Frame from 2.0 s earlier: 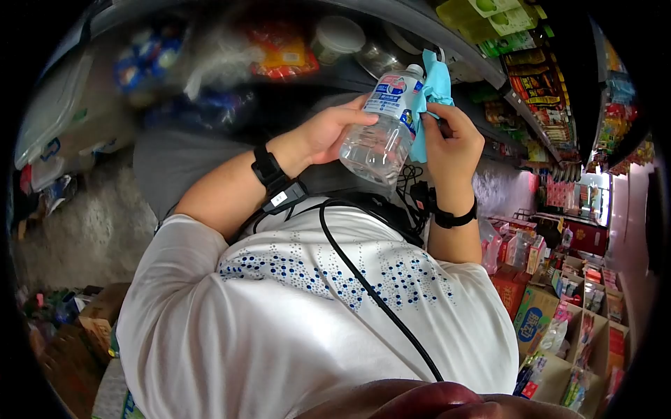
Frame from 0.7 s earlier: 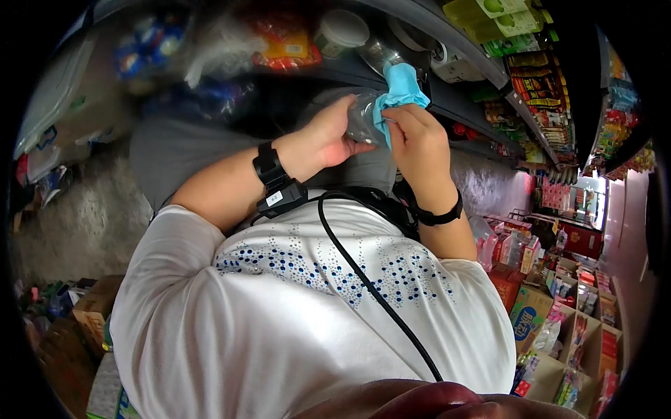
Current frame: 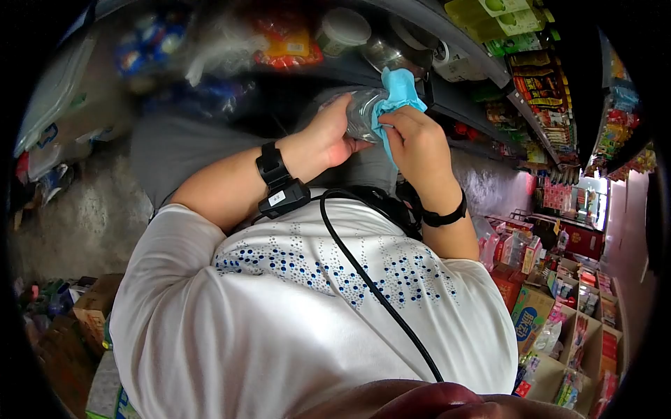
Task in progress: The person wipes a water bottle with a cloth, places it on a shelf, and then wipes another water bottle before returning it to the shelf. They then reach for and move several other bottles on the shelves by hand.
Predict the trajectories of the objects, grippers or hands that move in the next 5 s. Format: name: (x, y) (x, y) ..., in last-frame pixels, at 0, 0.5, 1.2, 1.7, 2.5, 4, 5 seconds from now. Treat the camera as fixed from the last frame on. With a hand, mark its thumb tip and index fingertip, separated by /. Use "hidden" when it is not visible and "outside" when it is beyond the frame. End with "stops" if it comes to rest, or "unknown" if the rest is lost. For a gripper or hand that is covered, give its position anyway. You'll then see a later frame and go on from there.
clear water bottle with blue and pink label: (364, 115) (411, 114) (467, 94) (465, 87) (458, 87) stops
light blue cloth: (398, 98) (489, 149) (462, 177) (459, 171) (470, 140) (332, 82) (455, 26)
left hand: (351, 90)/(373, 94) (411, 100)/(416, 104) (468, 106)/(469, 81) (458, 99)/(460, 74) (455, 150)/(467, 141) (310, 73)/(323, 65) (441, 49)/(450, 35)
right hand: (394, 122)/(388, 116) (520, 159)/(523, 153) (475, 187)/(477, 185) (470, 180)/(473, 178) (463, 148)/(475, 142) (539, 31)/(534, 30) (573, 110)/(563, 97)

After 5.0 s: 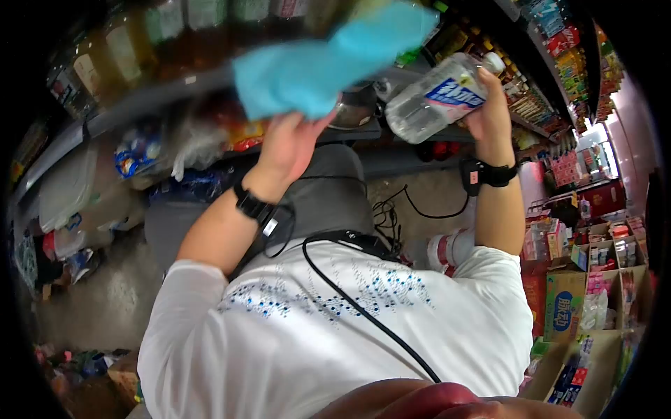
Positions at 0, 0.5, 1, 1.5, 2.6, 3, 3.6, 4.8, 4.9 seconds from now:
light blue cloth: (320, 68) (246, 102) (207, 157) (247, 152) (243, 146) (255, 152) (258, 152) stops
clear water bottle with blue and pink label: (440, 98) (303, 136) (266, 158) (263, 171) (262, 169) (270, 164) (272, 166) (271, 157) (275, 154)
left hand: (315, 94)/(322, 77) (255, 132)/(256, 117) (204, 173)/(198, 164) (244, 156)/(240, 150) (239, 151)/(235, 149) (248, 157)/(246, 153) (252, 159)/(251, 156) (257, 164)/(256, 160) (259, 166)/(258, 161)
right hand: (473, 67)/(461, 62) (311, 122)/(304, 104) (270, 132)/(258, 145) (266, 149)/(254, 157) (268, 149)/(255, 162) (276, 141)/(260, 154) (277, 140)/(262, 150) stops

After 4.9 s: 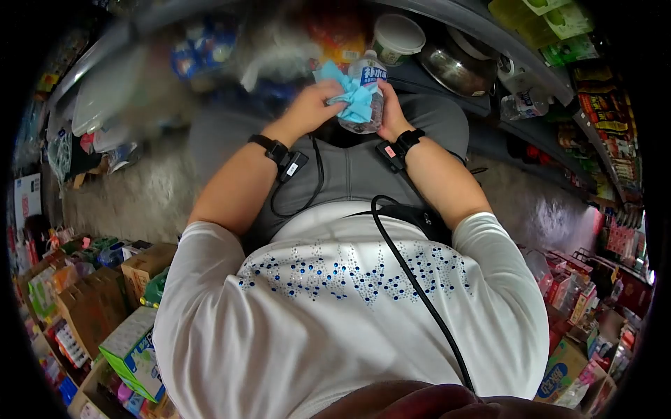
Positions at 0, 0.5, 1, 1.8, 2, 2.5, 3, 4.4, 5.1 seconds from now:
light blue cloth: (349, 93) (343, 86) (340, 82) (346, 95) (331, 81) (337, 87) (347, 99) (353, 97) (354, 100)
clear water bottle with blue and pink label: (367, 95) (364, 96) (365, 98) (364, 98) (351, 114) (355, 112) (367, 88) (366, 80) (367, 81)
left hand: (346, 104)/(345, 98) (341, 96)/(342, 90) (338, 94)/(341, 86) (343, 106)/(344, 97) (327, 88)/(326, 82) (336, 98)/(337, 89) (343, 108)/(346, 99) (344, 111)/(351, 101) (344, 114)/(352, 103)
right hand: (379, 77)/(358, 82) (382, 78)/(357, 82) (391, 75)/(352, 84) (373, 81)/(349, 88) (363, 93)/(341, 105) (363, 91)/(344, 99) (384, 77)/(355, 82) stops

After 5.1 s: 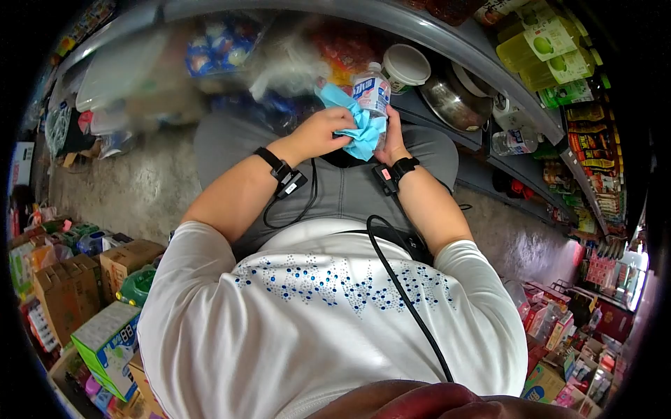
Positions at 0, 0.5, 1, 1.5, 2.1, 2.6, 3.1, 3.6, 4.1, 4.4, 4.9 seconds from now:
light blue cloth: (359, 123) (344, 104) (346, 106) (331, 94) (352, 110) (347, 104) (341, 91) (345, 100) (342, 94) (350, 106) (353, 109)
clear water bottle with blue and pink label: (371, 106) (356, 122) (356, 125) (352, 123) (356, 122) (369, 111) (356, 120) (374, 107) stops
left hand: (347, 136)/(356, 126) (341, 116)/(344, 106) (338, 110)/(340, 99) (326, 97)/(325, 89) (346, 131)/(357, 120) (337, 110)/(338, 100) (333, 114)/(338, 100) (345, 125)/(352, 114) (340, 117)/(347, 105) (351, 136)/(362, 124) (351, 141)/(362, 130)
right hand: (388, 101)/(362, 101) (376, 106)/(354, 112) (369, 111)/(350, 116) (359, 117)/(349, 110) (363, 113)/(357, 108) (388, 104)/(364, 105) (380, 108)/(352, 105) (390, 102)/(362, 98) (390, 102)/(361, 98) stops

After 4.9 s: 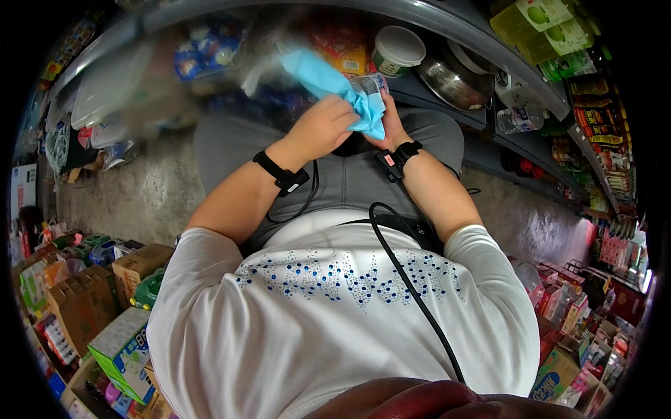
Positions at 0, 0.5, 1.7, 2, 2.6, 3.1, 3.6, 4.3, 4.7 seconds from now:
light blue cloth: (346, 95) (348, 95) (329, 83) (333, 88) (340, 92) (328, 89) (346, 100) (353, 108) (347, 103)
clear water bottle with blue and pink label: (369, 88) (370, 87) (354, 102) (362, 101) (356, 111) (353, 106) (362, 99) (363, 89) (367, 99)
left hand: (348, 128)/(358, 116) (353, 134)/(363, 121) (324, 91)/(324, 81) (328, 95)/(328, 83) (338, 106)/(339, 97) (323, 88)/(321, 79) (337, 103)/(337, 94) (347, 115)/(352, 104) (343, 107)/(343, 96)
right hand: (381, 86)/(353, 88) (377, 87)/(352, 90) (378, 90)/(349, 98) (378, 89)/(344, 97) (368, 95)/(347, 102) (362, 95)/(345, 102) (374, 88)/(352, 93) (383, 84)/(359, 87) (396, 89)/(354, 96)

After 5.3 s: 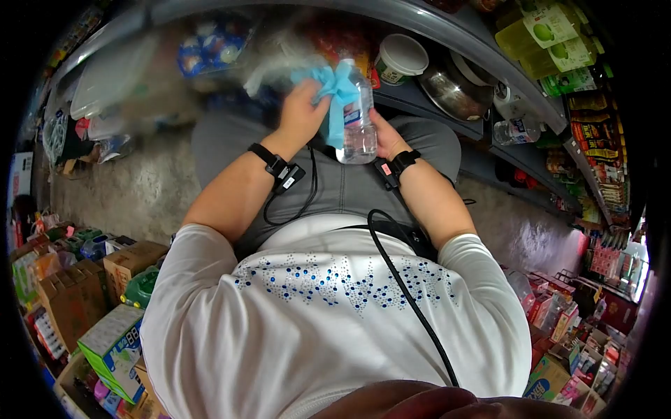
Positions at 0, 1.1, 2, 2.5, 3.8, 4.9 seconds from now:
light blue cloth: (335, 94) (351, 115) (355, 121) (330, 95) (353, 112) (348, 115)
clear water bottle with blue and pink label: (354, 115) (359, 107) (368, 100) (396, 104) (545, 156) (534, 140)
left hand: (331, 93)/(326, 86) (346, 122)/(350, 113) (345, 121)/(348, 111) (321, 87)/(323, 84) (345, 103)/(348, 101) (344, 105)/(345, 105)
right hand: (364, 107)/(347, 113) (371, 98)/(351, 105) (381, 92)/(360, 97) (402, 94)/(391, 90) (539, 147)/(539, 156) (539, 158)/(542, 161)

